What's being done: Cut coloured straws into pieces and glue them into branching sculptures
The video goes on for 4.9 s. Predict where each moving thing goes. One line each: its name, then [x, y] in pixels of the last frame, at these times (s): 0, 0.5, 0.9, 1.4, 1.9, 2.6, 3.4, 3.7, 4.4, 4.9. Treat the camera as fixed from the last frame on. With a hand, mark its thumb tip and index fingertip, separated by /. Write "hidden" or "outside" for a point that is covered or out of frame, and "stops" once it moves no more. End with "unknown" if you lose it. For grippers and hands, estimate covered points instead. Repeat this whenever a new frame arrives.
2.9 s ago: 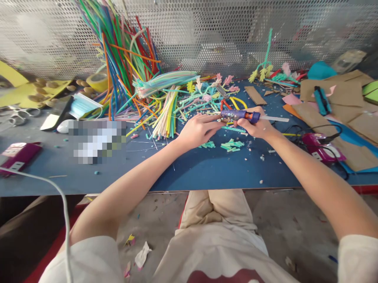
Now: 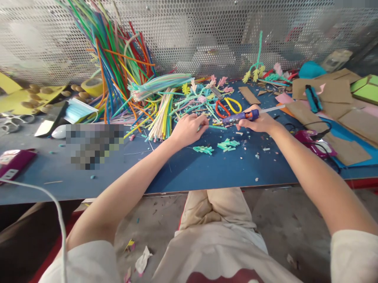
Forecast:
purple hot glue gun: [243, 116] [235, 120] [235, 120] [235, 120] [235, 121] [251, 96] [255, 111] stops
tiny teal straw piece: hidden hidden hidden hidden hidden hidden [235, 142] [237, 135] [222, 124] [220, 124]
left hand: [207, 127]/[208, 124] [207, 131]/[209, 132] [208, 130]/[209, 132] [208, 130]/[209, 132] [208, 130]/[209, 132] [207, 126]/[208, 128] [205, 123]/[207, 125] [205, 124]/[207, 126] [209, 127]/[211, 127] [209, 127]/[211, 127]
right hand: [236, 124]/[241, 129] [230, 126]/[238, 135] [230, 127]/[239, 134] [229, 127]/[241, 135] [229, 128]/[242, 134] [243, 106]/[249, 107] [237, 145]/[238, 143] [239, 138]/[239, 136] [223, 124]/[223, 125] [221, 127]/[221, 127]

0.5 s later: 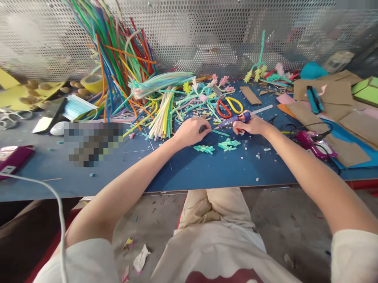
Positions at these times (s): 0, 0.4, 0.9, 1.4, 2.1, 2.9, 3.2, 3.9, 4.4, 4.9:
purple hot glue gun: [237, 119] [237, 119] [237, 120] [237, 120] [253, 95] [259, 110] stops
thin teal straw stem: [220, 133] [220, 133] [220, 132] [219, 132] [219, 128] [219, 124] stops
tiny teal straw piece: hidden hidden hidden hidden hidden [236, 142] [238, 134] [223, 123] stops
left hand: [208, 130]/[210, 131] [208, 129]/[210, 131] [209, 129]/[210, 131] [209, 129]/[210, 131] [208, 125]/[209, 127] [206, 122]/[208, 124] [206, 123]/[208, 125] [210, 126]/[212, 126] [210, 126]/[212, 126] [209, 124]/[209, 123]
right hand: [231, 126]/[239, 134] [231, 126]/[239, 134] [230, 127]/[241, 135] [230, 127]/[243, 134] [245, 105]/[250, 107] [238, 144]/[238, 143] [240, 138]/[240, 136] [224, 123]/[224, 125] [222, 126]/[222, 127] [222, 125]/[225, 128]

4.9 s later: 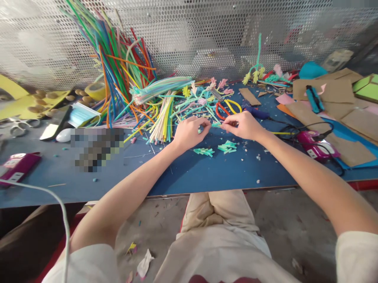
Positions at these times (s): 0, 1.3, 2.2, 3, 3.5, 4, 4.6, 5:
left hand: [208, 127]/[209, 126] [211, 126]/[211, 124] [205, 117]/[204, 117] [216, 127]/[217, 117] [214, 131]/[225, 118] [212, 132]/[223, 120] [210, 128]/[222, 124] [211, 127]/[211, 127]
right hand: [221, 127]/[225, 130] [221, 125]/[220, 125] [222, 128]/[222, 123] [226, 120]/[223, 114] [225, 121]/[225, 120] [227, 120]/[226, 122] [229, 122]/[226, 122] [230, 125]/[230, 125]

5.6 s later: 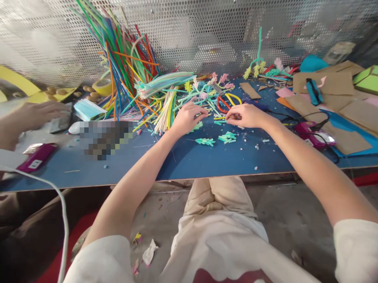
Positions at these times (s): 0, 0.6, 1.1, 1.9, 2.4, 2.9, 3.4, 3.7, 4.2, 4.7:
thin teal straw stem: [219, 119] [220, 113] [215, 106] [219, 107] [231, 94] [235, 89] [227, 94] [222, 97] [218, 105] [216, 106]
left hand: [207, 115]/[207, 116] [211, 119]/[210, 105] [206, 111]/[207, 108] [205, 110]/[206, 112] [184, 97]/[184, 98] [149, 80]/[151, 83] [188, 100]/[187, 101] [197, 106]/[196, 106] [203, 111]/[201, 106] [200, 109]/[200, 110]
right hand: [229, 122]/[228, 121] [229, 112]/[228, 113] [224, 103]/[221, 107] [226, 109]/[226, 110] [235, 98]/[235, 100] [240, 92]/[240, 94] [234, 97]/[233, 99] [230, 100]/[229, 102] [226, 106]/[224, 108] [225, 108]/[224, 109]

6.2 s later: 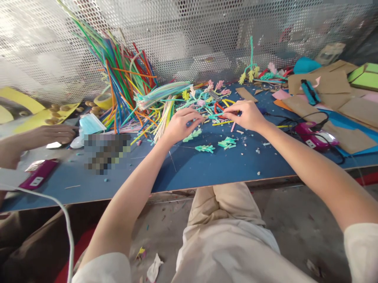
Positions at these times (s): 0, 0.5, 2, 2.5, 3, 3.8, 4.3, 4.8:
thin teal straw stem: [214, 116] [223, 109] [212, 130] [212, 129] [212, 132] hidden hidden hidden
left hand: [202, 121]/[204, 121] [204, 124]/[203, 124] [211, 134]/[207, 128] [211, 134]/[206, 128] [211, 135]/[207, 130] [213, 137]/[210, 131] stops
right hand: [224, 115]/[222, 117] [231, 108]/[231, 114] [217, 132]/[216, 133] [217, 130]/[218, 131] [216, 131]/[215, 133] [217, 134]/[215, 135] stops

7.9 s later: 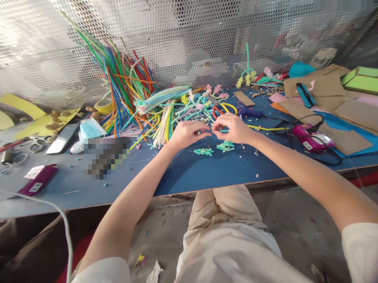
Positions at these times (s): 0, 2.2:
right hand: [215, 133]/[216, 133] [228, 116]/[223, 117]

